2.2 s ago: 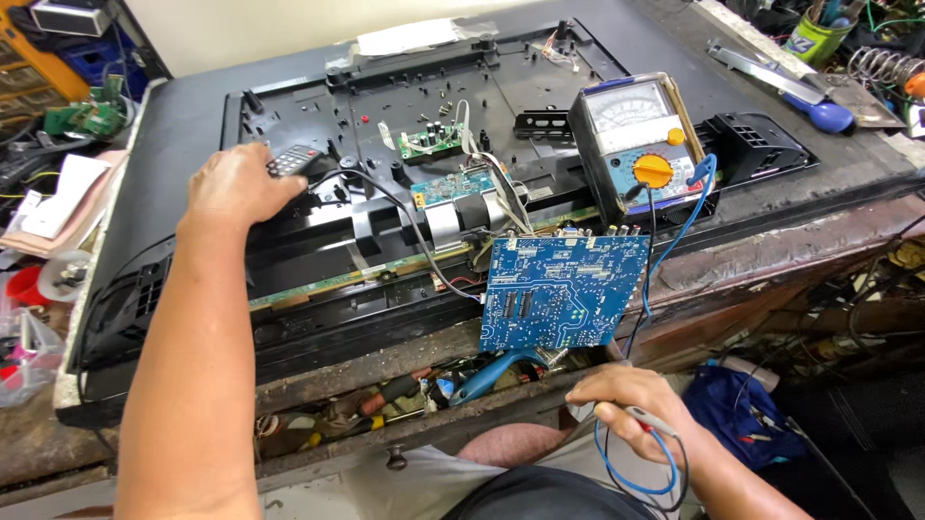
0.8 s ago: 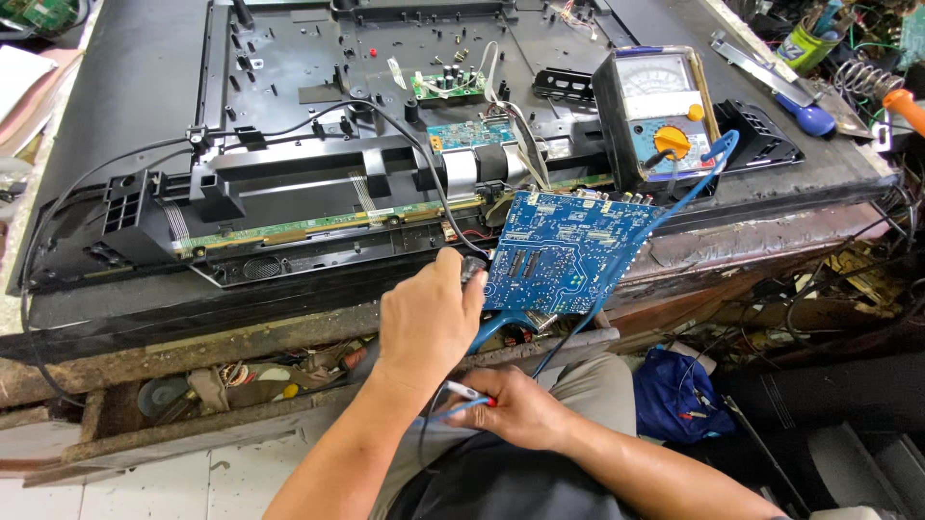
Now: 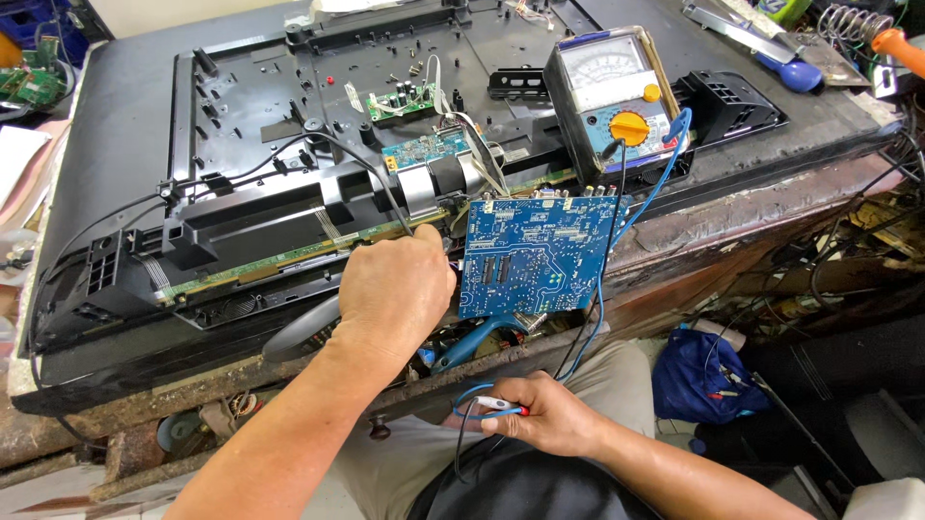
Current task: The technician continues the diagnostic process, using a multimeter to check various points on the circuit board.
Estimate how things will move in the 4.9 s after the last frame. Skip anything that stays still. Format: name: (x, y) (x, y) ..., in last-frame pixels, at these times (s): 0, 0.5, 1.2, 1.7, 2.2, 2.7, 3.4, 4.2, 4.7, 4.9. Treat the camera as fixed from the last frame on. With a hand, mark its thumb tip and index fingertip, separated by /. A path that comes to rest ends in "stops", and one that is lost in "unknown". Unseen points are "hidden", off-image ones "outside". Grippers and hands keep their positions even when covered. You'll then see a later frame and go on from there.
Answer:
black remote control: (327, 316) (438, 308) (482, 375) (440, 380) (393, 337) (397, 319) (411, 325) stops
red test probe with blue lead: (515, 410) (544, 390) (558, 364) (597, 352) (591, 354) (589, 355) (632, 335) (592, 324) stops
grey test probe with black lead: (497, 403) (533, 388) (500, 372) (514, 381) (512, 383) (508, 383) (478, 381) (498, 360) stops
left hand: (423, 265)/(421, 265) (467, 312)/(442, 317) (512, 369)/(509, 369) (475, 385)/(454, 370) (402, 299)/(371, 300) (420, 315)/(352, 304) (500, 361)/(492, 357) (516, 331)/(511, 332) (518, 334)/(511, 335) (517, 339)/(509, 341)
right hand: (485, 425)/(485, 427) (538, 405)/(500, 385) (538, 376)/(526, 348) (576, 366)/(564, 354) (564, 364)/(560, 360) (563, 367)/(553, 359) (653, 326)/(609, 338) (590, 322)/(578, 313) stops

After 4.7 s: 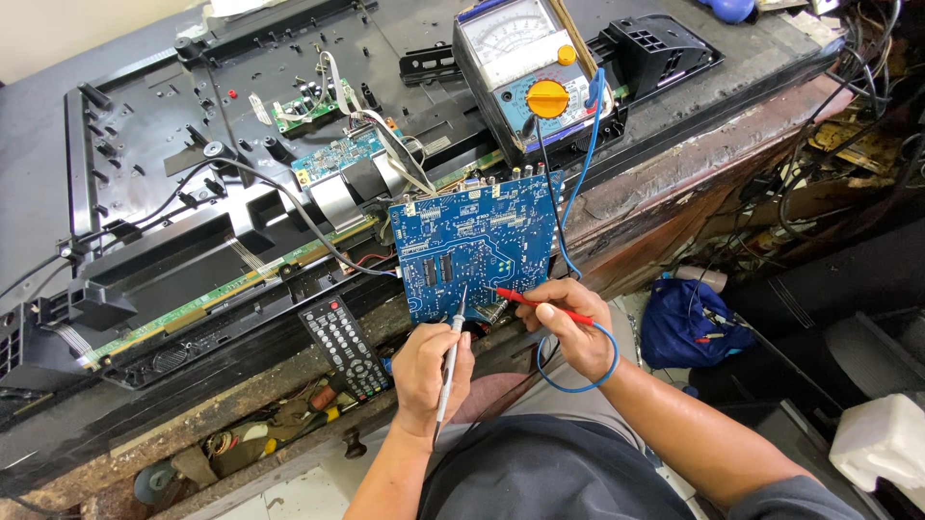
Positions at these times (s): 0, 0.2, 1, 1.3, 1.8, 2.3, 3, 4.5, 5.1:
red test probe with blue lead: (543, 306) (543, 307) (545, 305) (549, 291) (536, 277) stops
grey test probe with black lead: (449, 364) (448, 372) (443, 348) (444, 334) stops
left hand: (465, 333)/(458, 336) (464, 339)/(457, 343) (456, 320)/(455, 315) (459, 307)/(455, 300) stops
right hand: (540, 307)/(527, 298) (539, 308)/(528, 299) (544, 307)/(529, 296) (546, 296)/(531, 281) (529, 280)/(520, 264) stops

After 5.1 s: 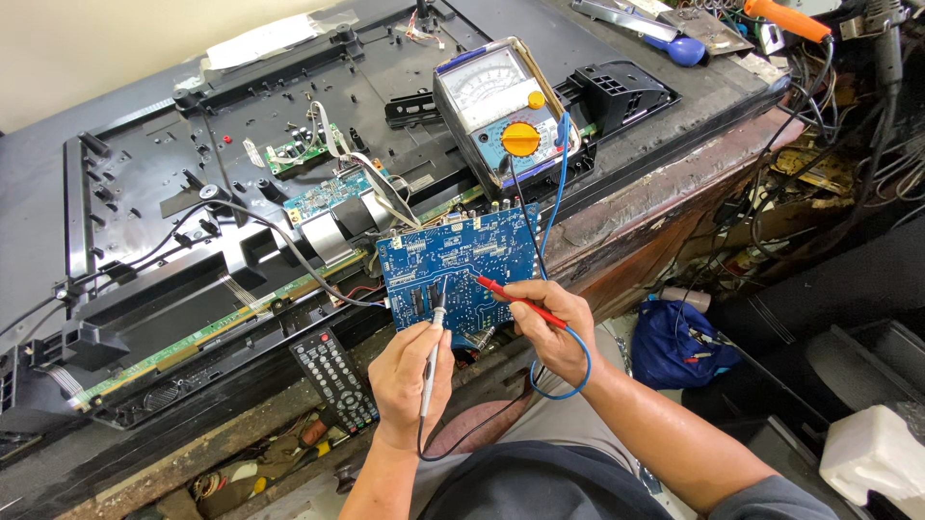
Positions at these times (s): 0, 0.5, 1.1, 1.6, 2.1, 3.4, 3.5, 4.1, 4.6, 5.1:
red test probe with blue lead: (520, 302) (519, 303) (520, 302) (586, 221) (595, 196) (540, 118) (566, 101) (526, 311) stops
right hand: (515, 306)/(507, 289) (512, 307)/(505, 290) (513, 308)/(505, 289) (572, 217)/(572, 208) (573, 193)/(573, 183) (515, 135)/(524, 126) (531, 146)/(535, 101) (507, 310)/(507, 298) (500, 311)/(499, 296) (499, 314)/(497, 298)

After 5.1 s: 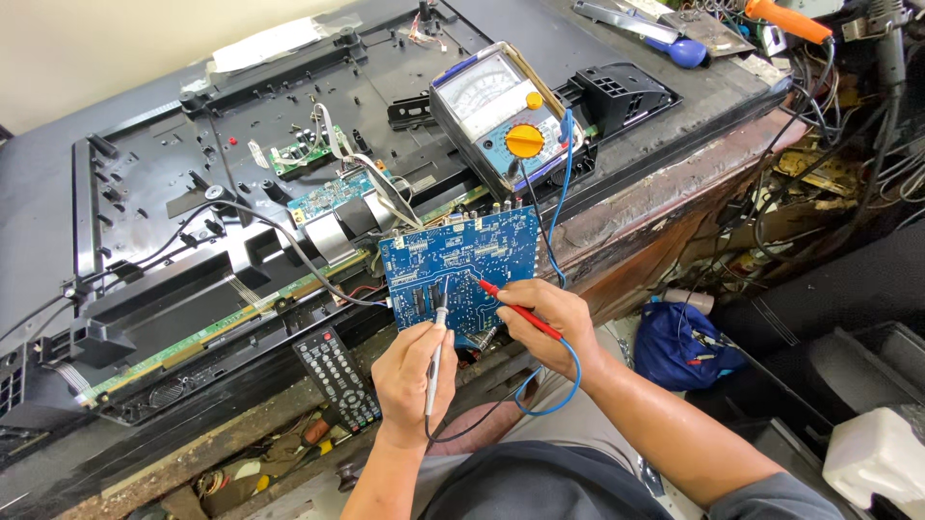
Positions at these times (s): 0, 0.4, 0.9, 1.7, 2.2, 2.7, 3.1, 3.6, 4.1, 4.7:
red test probe with blue lead: (520, 309) (517, 307) (523, 308) (560, 443) (529, 411) (542, 331) (523, 302) (534, 344) (526, 382) (514, 400)
grey test probe with black lead: (435, 360) (436, 361) (438, 364) (494, 373) (533, 380) (566, 298) (539, 281) (561, 314) (558, 349) (532, 370)
left hand: (449, 339)/(443, 329) (449, 339)/(443, 330) (453, 341)/(446, 333) (560, 392)/(576, 383) (430, 333)/(489, 328) (445, 370)/(484, 367) (455, 380)/(483, 389) (462, 377)/(481, 385) (465, 366)/(485, 388) (461, 371)/(465, 399)
right hand: (500, 313)/(498, 297) (497, 310)/(496, 293) (504, 316)/(498, 298) (536, 472)/(515, 454) (513, 437)/(501, 408) (512, 346)/(505, 330) (508, 308)/(489, 297) (511, 355)/(500, 335) (510, 395)/(503, 382) (502, 412)/(491, 400)

